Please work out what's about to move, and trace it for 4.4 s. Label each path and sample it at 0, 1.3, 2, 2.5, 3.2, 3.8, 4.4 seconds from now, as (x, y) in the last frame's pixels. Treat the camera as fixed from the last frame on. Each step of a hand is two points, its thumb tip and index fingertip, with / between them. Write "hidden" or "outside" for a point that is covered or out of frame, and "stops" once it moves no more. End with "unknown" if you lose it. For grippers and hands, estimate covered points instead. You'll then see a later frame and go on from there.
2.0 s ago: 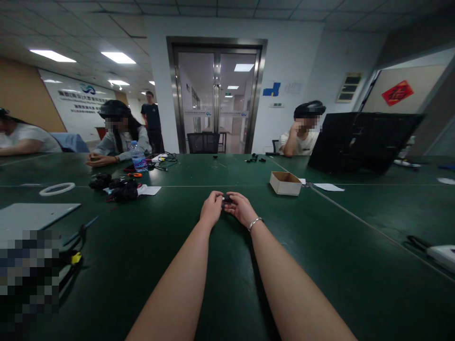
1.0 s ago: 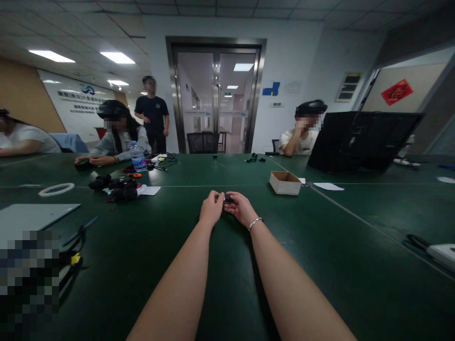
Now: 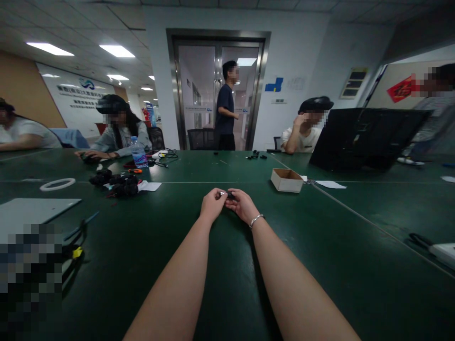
left hand: (225, 194)/(225, 195) (224, 192)/(224, 199) (224, 193)/(224, 195) (225, 194)/(225, 194) (224, 192)/(224, 195) (225, 194)/(224, 195) (220, 187)/(219, 191)

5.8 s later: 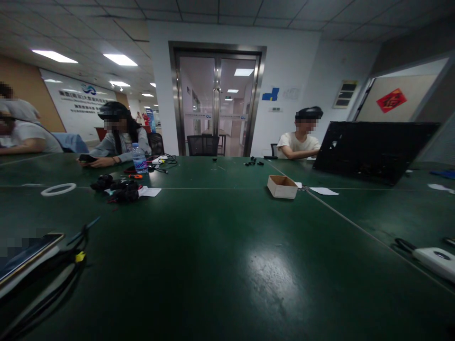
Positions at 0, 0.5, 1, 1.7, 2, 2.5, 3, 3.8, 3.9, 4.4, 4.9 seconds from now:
small black device with a silver-white end: hidden hidden (238, 214) (226, 205) (227, 203) stops

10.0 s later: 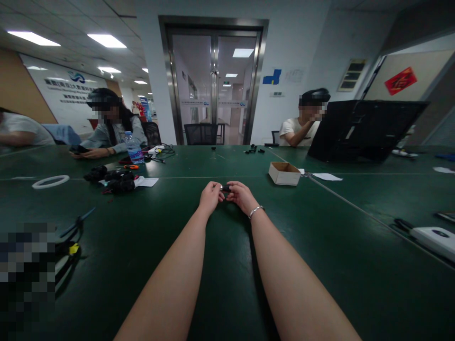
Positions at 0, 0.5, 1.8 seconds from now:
right hand: (228, 188)/(228, 184) (224, 196)/(227, 188) (231, 187)/(228, 183)

